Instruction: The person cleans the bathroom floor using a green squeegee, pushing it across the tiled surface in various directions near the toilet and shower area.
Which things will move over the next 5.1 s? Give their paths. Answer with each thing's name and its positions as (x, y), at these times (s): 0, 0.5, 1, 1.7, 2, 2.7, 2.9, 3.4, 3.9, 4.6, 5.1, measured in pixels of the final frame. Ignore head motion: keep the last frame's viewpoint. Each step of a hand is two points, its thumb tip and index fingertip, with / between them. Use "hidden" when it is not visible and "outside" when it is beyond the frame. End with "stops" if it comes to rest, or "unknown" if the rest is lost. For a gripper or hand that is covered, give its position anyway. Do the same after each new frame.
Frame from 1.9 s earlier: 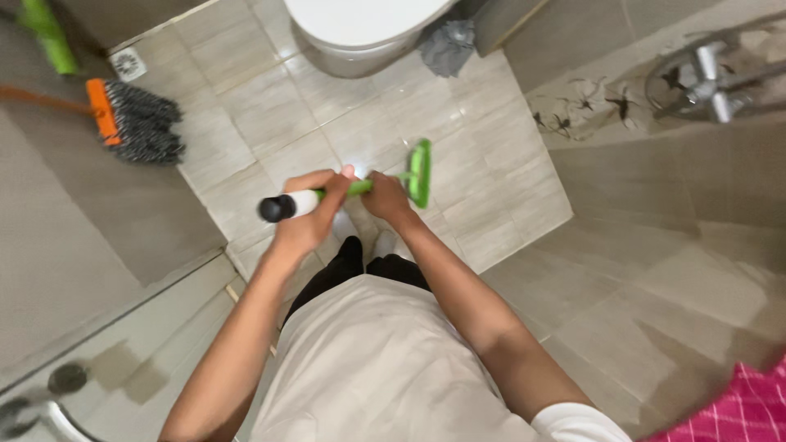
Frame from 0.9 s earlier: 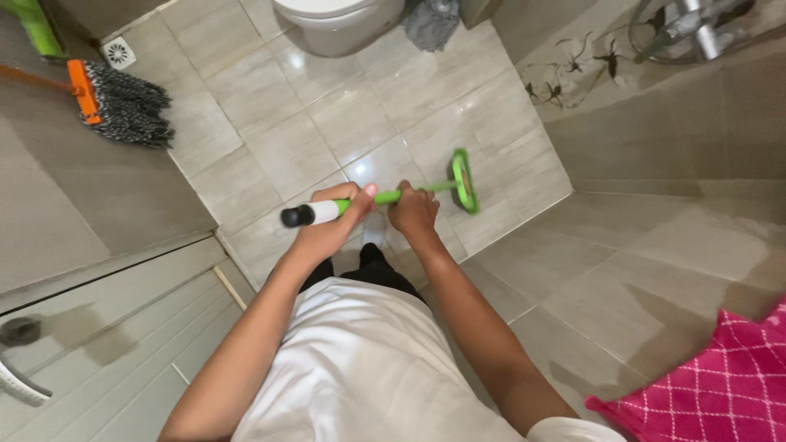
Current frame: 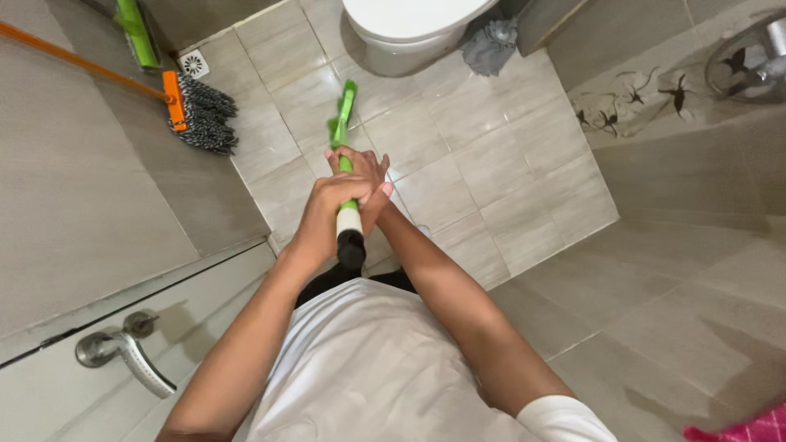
green long-handled floor brush: (344, 160) (418, 197) (383, 203) (439, 212) (507, 255) (433, 246) (409, 244) (444, 289) (399, 294) (468, 356) (458, 353)
left hand: (385, 193)/(351, 207) (409, 199)/(385, 226) (380, 189)/(370, 221) (480, 249)/(440, 268) (520, 269)/(487, 290) (490, 295)/(458, 311) (479, 298)/(448, 317) (438, 323)/(411, 343) (394, 332)/(375, 357) (503, 426)/(460, 441) (474, 398)/(441, 422)
right hand: (324, 160)/(333, 160) (402, 195)/(412, 192) (377, 203)/(383, 200) (405, 201)/(412, 211) (482, 240)/(488, 246) (402, 237)/(410, 236) (375, 228)/(388, 237) (435, 280)/(434, 273) (375, 280)/(379, 282) (434, 332)/(439, 321) (436, 330)/(437, 321)

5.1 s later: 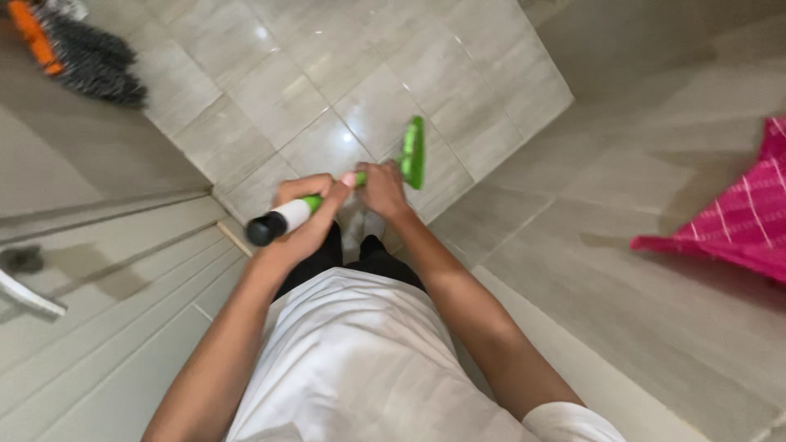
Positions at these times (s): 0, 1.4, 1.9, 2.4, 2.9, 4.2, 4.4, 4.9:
green long-handled floor brush: (361, 178) (374, 200) (324, 203) (340, 199) (234, 140) (289, 211) (243, 209) (252, 193)
left hand: (351, 178)/(325, 214) (365, 211)/(342, 250) (399, 244)/(366, 274) (292, 171)/(285, 217) (173, 119)/(158, 164) (292, 232)/(272, 255) (316, 246)/(296, 261) (199, 187)/(177, 227)
right hand: (355, 183)/(355, 174) (353, 207)/(352, 198) (301, 201)/(308, 200) (344, 202)/(350, 194) (239, 164)/(239, 144) (288, 214)/(295, 208) (264, 207)/(242, 199) (269, 204)/(267, 182)

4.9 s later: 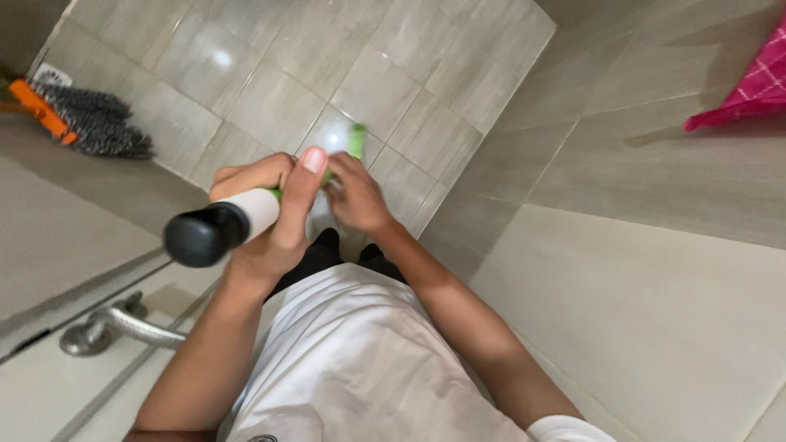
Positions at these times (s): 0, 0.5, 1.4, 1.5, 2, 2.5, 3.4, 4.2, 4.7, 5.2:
green long-handled floor brush: (329, 174) (382, 167) (459, 177) (456, 182) (434, 195) (444, 187) (395, 180) (471, 105) (430, 27) (474, 20)
left hand: (319, 159)/(304, 207) (377, 156)/(357, 187) (478, 192)/(458, 227) (466, 195)/(456, 222) (499, 212)/(469, 250) (521, 212)/(474, 251) (513, 187)/(469, 223) (483, 98)/(455, 124) (526, 25)/(487, 56) outside/(478, 23)
right hand: (330, 192)/(322, 170) (363, 169)/(361, 158) (429, 175)/(435, 169) (437, 177)/(441, 170) (401, 217)/(398, 213) (408, 203)/(408, 194) (374, 191)/(381, 192) (453, 116)/(456, 113) (399, 54)/(413, 57) (448, 57)/(450, 47)

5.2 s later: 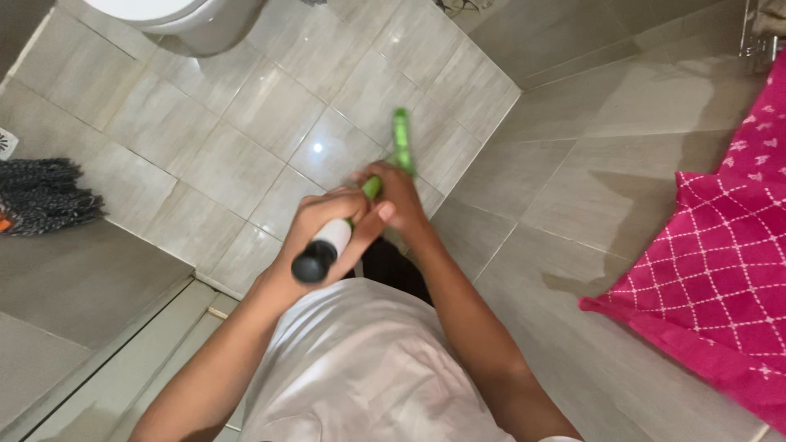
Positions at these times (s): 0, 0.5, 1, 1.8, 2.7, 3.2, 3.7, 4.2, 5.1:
green long-handled floor brush: (372, 187) (382, 159) (454, 128) (452, 115) (428, 149) (399, 142) (408, 135) (435, 154) (421, 149)
left hand: (385, 211)/(349, 231) (419, 163)/(397, 195) (514, 133)/(484, 174) (550, 130)/(511, 155) (430, 143)/(422, 176) (503, 156)/(481, 169) (503, 164)/(479, 172) (437, 143)/(425, 178) (513, 176)/(481, 201)
right hand: (361, 193)/(364, 183) (354, 164)/(360, 161) (411, 129)/(422, 136) (450, 142)/(421, 138) (414, 156)/(408, 144) (415, 141)/(375, 136) (385, 161)/(387, 157) (418, 156)/(420, 154) (401, 167)/(399, 142)

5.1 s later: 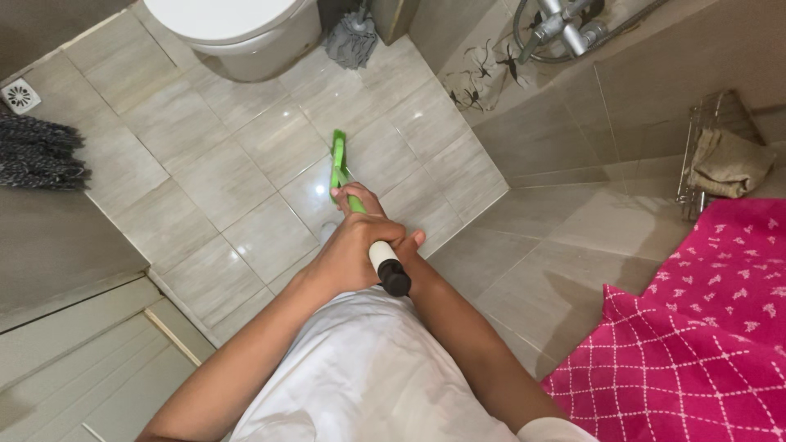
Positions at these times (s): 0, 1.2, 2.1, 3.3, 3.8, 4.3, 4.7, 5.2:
green long-handled floor brush: (354, 203) (332, 170) (474, 185) (547, 156) (516, 176) (509, 162) stops
left hand: (419, 243)/(387, 260) (347, 180)/(310, 210) (485, 197)/(471, 207) (657, 192)/(627, 203) (549, 169)/(524, 192) (598, 183)/(572, 198) (619, 180)/(587, 195) (539, 170)/(526, 191)
right hand: (344, 216)/(346, 193) (323, 190)/(323, 181) (466, 194)/(467, 180) (542, 165)/(506, 154) (492, 191)/(494, 180) (465, 178)/(461, 165) (512, 160)/(489, 151) (494, 165)/(491, 153)

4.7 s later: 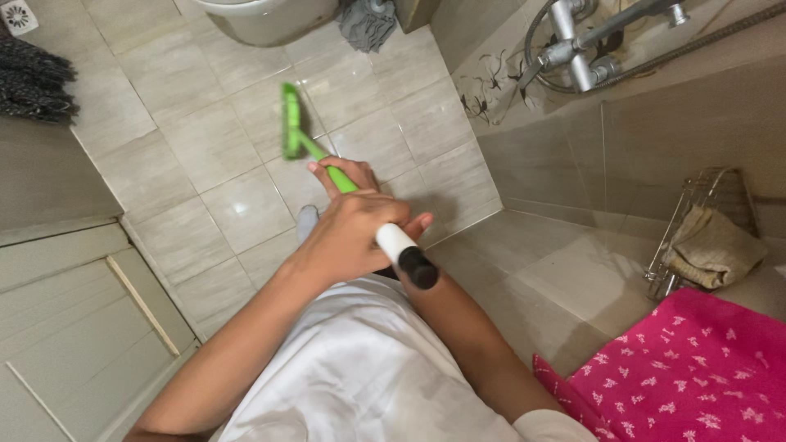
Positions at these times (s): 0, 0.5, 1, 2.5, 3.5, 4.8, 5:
green long-handled floor brush: (336, 177) (393, 181) (333, 187) (331, 185) (341, 186) (255, 136) (192, 101)
left hand: (425, 231)/(396, 238) (376, 199)/(361, 218) (420, 230)/(399, 235) (416, 224)/(383, 243) (337, 204)/(308, 232) (212, 117)/(182, 151) (214, 112)/(176, 144)
right hand: (347, 181)/(330, 166) (398, 182)/(399, 169) (330, 200)/(326, 179) (320, 187)/(325, 178) (336, 188)/(352, 186) (274, 151)/(281, 138) (231, 129)/(223, 136)

